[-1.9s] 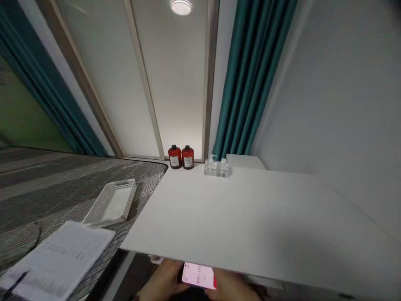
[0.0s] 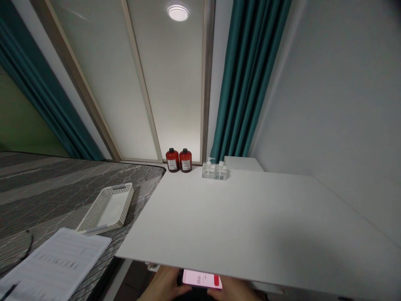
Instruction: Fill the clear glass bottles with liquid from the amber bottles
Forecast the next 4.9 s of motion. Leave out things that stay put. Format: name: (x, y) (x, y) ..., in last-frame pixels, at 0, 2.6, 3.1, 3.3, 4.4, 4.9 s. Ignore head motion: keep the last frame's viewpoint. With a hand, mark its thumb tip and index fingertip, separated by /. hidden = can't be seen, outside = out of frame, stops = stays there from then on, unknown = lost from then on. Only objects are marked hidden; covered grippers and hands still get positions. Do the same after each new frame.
clear square glass bottle: (209, 171) (209, 171) (209, 171) (209, 171) (209, 171) (208, 186)
clear square glass bottle: (221, 172) (221, 172) (221, 172) (221, 172) hidden (223, 189)
white pump dispenser with tube: (209, 162) (209, 162) (209, 162) (209, 162) (210, 163) (208, 177)
left hand: (186, 290)/(193, 265) (199, 220)/(208, 218) (203, 191)/(209, 189) (198, 195)/(205, 190) (210, 169)/(208, 164) (210, 191)/(211, 179)
right hand: (215, 297)/(206, 267) (237, 232)/(228, 226) (227, 197)/(219, 192) (228, 200)/(220, 196) unknown

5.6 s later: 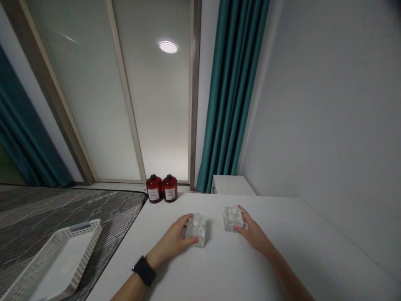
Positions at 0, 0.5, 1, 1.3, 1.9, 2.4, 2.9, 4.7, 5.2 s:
clear square glass bottle: (196, 232) (196, 234) (196, 234) (200, 238) (210, 236) (227, 223) (223, 227) (200, 268) (189, 244)
clear square glass bottle: (233, 219) (250, 211) stops
amber bottle with white label: (155, 190) (155, 190) (152, 192) (162, 212) (186, 222) (190, 220) (189, 216) stops
amber bottle with white label: (170, 189) (170, 189) (170, 189) (170, 189) (170, 189) (170, 189) (171, 190) (218, 207) (227, 207)
white pump dispenser with tube: (197, 220) (197, 221) (197, 221) (201, 224) (211, 224) (228, 212) (225, 216) (203, 262) (190, 233)
black screw cap: (154, 177) (154, 177) (152, 179) (164, 197) (187, 208) (190, 204) (201, 196) stops
left hand: (195, 241)/(195, 216) (165, 202)/(168, 200) (159, 186)/(153, 178) (168, 208)/(163, 196) (188, 223)/(185, 203) (189, 226)/(184, 201) (174, 182)/(171, 177) (192, 287)/(197, 253) (186, 257)/(191, 229)
right hand: (235, 225)/(236, 206) (222, 229)/(217, 220) (200, 243)/(199, 226) (204, 248)/(203, 230) (214, 244)/(212, 226) (228, 229)/(229, 215) (225, 233)/(225, 219) (227, 211)/(232, 199) (221, 207)/(236, 193)

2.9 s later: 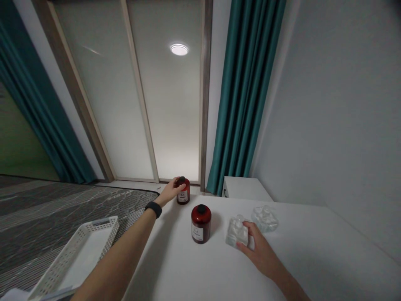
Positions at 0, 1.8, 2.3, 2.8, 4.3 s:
clear square glass bottle: (237, 234) (214, 279) (201, 250) (209, 248) (214, 259)
amber bottle with white label: (183, 191) (232, 212) (242, 212) hidden (248, 215)
white pump dispenser with tube: (239, 222) (217, 272) (203, 239) (210, 234) (214, 247)
left hand: (185, 183)/(183, 178) (205, 298)/(211, 261) (198, 264)/(204, 234) (205, 261)/(211, 233) (220, 255)/(211, 252)
right hand: (240, 241)/(240, 226) (243, 217)/(248, 205) (235, 212)/(251, 197) unknown

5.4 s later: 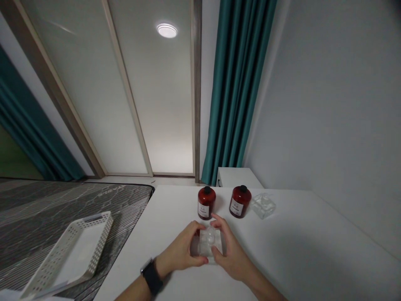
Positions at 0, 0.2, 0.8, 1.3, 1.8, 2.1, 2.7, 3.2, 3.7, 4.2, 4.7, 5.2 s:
white pump dispenser with tube: (211, 235) (211, 236) (211, 234) (213, 233) (212, 235) (212, 233) (215, 230) (215, 219) (220, 213) (222, 215) (229, 214) (226, 218)
right hand: (214, 250)/(212, 215) (215, 249)/(212, 215) (217, 246)/(218, 213) (212, 243)/(217, 212) (211, 244)/(217, 215) (214, 245)/(212, 232) (212, 233)/(207, 226) (213, 218)/(208, 215) (217, 212)/(214, 212) (220, 212)/(218, 212) (228, 210)/(224, 209) (225, 214)/(221, 214)

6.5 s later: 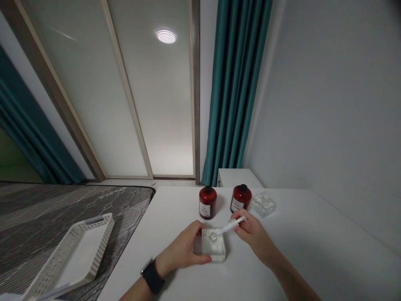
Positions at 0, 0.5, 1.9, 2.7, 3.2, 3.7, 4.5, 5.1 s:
clear square glass bottle: (214, 244) (214, 244) (213, 244) (211, 219) stops
amber bottle with white label: (207, 203) (207, 203) (206, 203) (180, 218) (181, 213) (184, 220) (187, 221) (191, 229)
white pump dispenser with tube: (233, 224) (242, 227) (246, 226) stops
black screw cap: (208, 189) (208, 189) (207, 189) (179, 204) (187, 205) (190, 213) (191, 211) (194, 211)
left hand: (208, 262)/(208, 235) (206, 260)/(208, 234) (211, 207)/(207, 188) (185, 223)/(182, 201) (186, 219)/(180, 201) (190, 229)/(186, 205) (194, 231)/(187, 207) (195, 232)/(193, 210)
right hand: (231, 226)/(233, 221) (242, 227)/(241, 225) (222, 261)/(216, 227) (217, 225)/(218, 204) (184, 207)/(186, 205) (194, 216)/(189, 214) (193, 214)/(189, 209) (198, 215)/(187, 208)

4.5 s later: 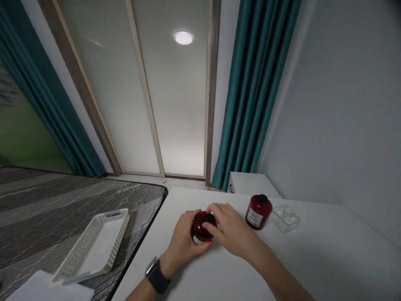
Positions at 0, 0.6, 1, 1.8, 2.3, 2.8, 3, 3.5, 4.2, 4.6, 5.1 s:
amber bottle with white label: (202, 228) (206, 237) (208, 236) (207, 234) (210, 235) (209, 235) (210, 236) (210, 236) (213, 239) (212, 238) (210, 237)
white pump dispenser with tube: (264, 239) (264, 239) (264, 239) (264, 239) (264, 239) (264, 239) (264, 239) (264, 239) (273, 256) (268, 247) (267, 242)
black screw cap: (210, 220) (213, 220) (213, 223) (216, 229) (246, 225) (290, 241) (286, 240) (289, 241) hidden hidden (291, 241)
left hand: (209, 239)/(203, 213) (211, 241)/(208, 216) (213, 246)/(208, 218) (213, 246)/(207, 220) (213, 250)/(209, 220) (211, 245)/(206, 218) (212, 244)/(206, 218) (211, 244)/(206, 218) (218, 257)/(211, 224) (216, 255)/(210, 224) (213, 249)/(208, 221)
right hand: (210, 222)/(206, 216) (215, 223)/(204, 216) (213, 231)/(207, 218) (218, 232)/(204, 231) (245, 228)/(239, 223) (289, 243)/(284, 238) (287, 243)/(280, 235) (288, 246)/(278, 235) (275, 262)/(272, 253) (271, 253)/(270, 245) (269, 245)/(267, 242)

